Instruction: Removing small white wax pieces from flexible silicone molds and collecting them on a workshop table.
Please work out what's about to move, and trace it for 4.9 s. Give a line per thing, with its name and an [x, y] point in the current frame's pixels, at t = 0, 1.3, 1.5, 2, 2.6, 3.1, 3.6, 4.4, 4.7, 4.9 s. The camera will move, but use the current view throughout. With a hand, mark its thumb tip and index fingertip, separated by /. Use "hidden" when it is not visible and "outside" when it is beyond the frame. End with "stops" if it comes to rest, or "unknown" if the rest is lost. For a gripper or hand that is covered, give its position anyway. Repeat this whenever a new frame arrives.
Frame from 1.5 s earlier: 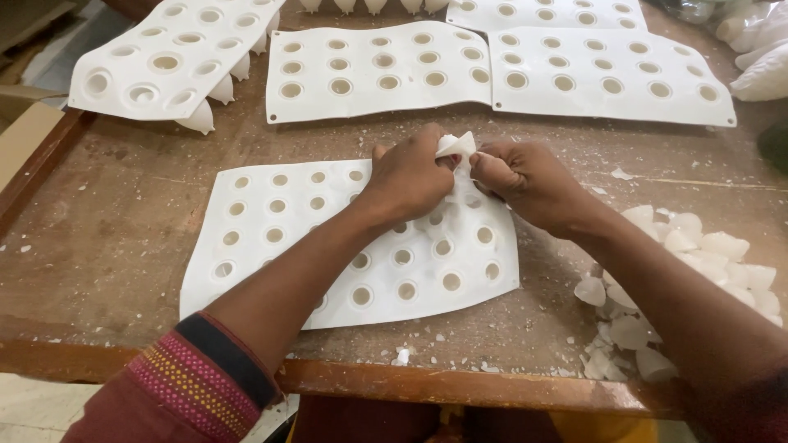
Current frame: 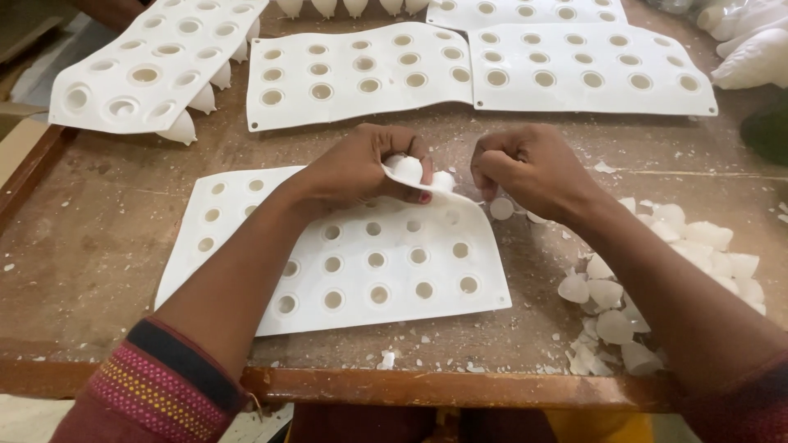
white silicone mold: [339, 252] [336, 245] [339, 245] [341, 247] [344, 246] [342, 246] [344, 237] [343, 234] stops
small white wax piece: [501, 208] [549, 297] [551, 357] stops
small white wax piece: [452, 218] [452, 218] [452, 218] [452, 218] hidden hidden [446, 195] [439, 178] [445, 173] hidden
left hand: [426, 201]/[427, 178] [417, 156]/[417, 143] [420, 164]/[421, 141] [413, 209]/[410, 191] [416, 192]/[420, 163] [390, 204]/[400, 191] [427, 180]/[417, 153] [432, 171]/[420, 161] [439, 165]/[425, 151] [437, 162]/[426, 162]
right hand: [486, 167]/[488, 190] [496, 173]/[512, 181] [472, 147]/[468, 169] [474, 187]/[478, 180] [473, 141]/[454, 143] [459, 192]/[450, 181] [446, 216]/[438, 194] [451, 199]/[442, 198] [452, 199]/[448, 194] [449, 193]/[468, 170]

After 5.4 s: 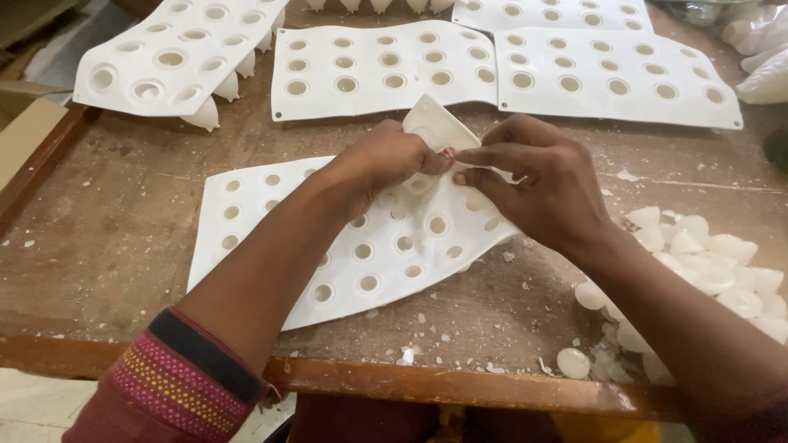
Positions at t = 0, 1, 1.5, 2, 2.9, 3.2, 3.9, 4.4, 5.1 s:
white silicone mold: [363, 228] [355, 219] [343, 214] [346, 218] [347, 223] stops
small white wax piece: [474, 202] [474, 202] [447, 179] [449, 177] [447, 178] [446, 179] [445, 179] [446, 183] [452, 196]
left hand: [448, 161]/[441, 170] [447, 138]/[432, 135] [467, 153]/[466, 127] [462, 164]/[437, 153] [457, 147]/[438, 163] [459, 153]/[432, 173] [458, 152]/[447, 170] [461, 156]/[444, 173] [445, 214]/[440, 177]
right hand: [464, 177]/[468, 161] [503, 220]/[486, 191] [462, 195]/[456, 197] [456, 193]/[454, 189] [460, 196]/[451, 175] [462, 194]/[450, 175] [457, 193]/[448, 176] [456, 193]/[448, 174] [463, 201]/[464, 180]

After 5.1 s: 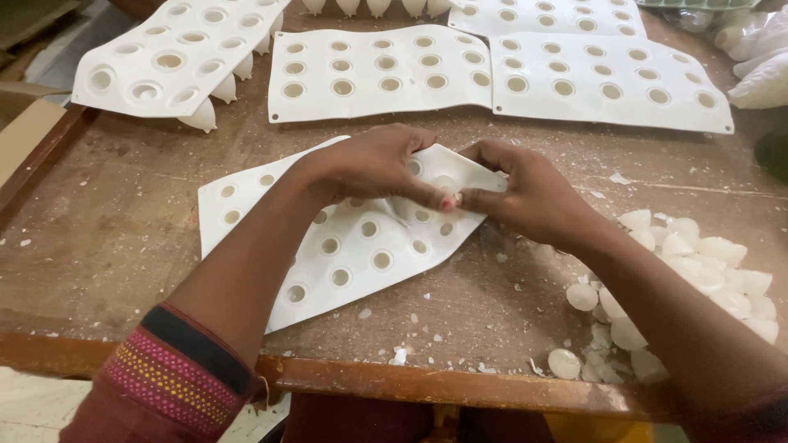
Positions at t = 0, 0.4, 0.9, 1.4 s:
small white wax piece: [448, 197] [457, 196] [470, 195] [544, 251]
left hand: [441, 215]/[436, 179] [454, 150]/[436, 172] [455, 150]/[438, 169] [459, 149]/[444, 159]
right hand: [459, 202]/[460, 182] [447, 199]/[458, 154] [458, 214]/[459, 188] [477, 184]/[471, 177]

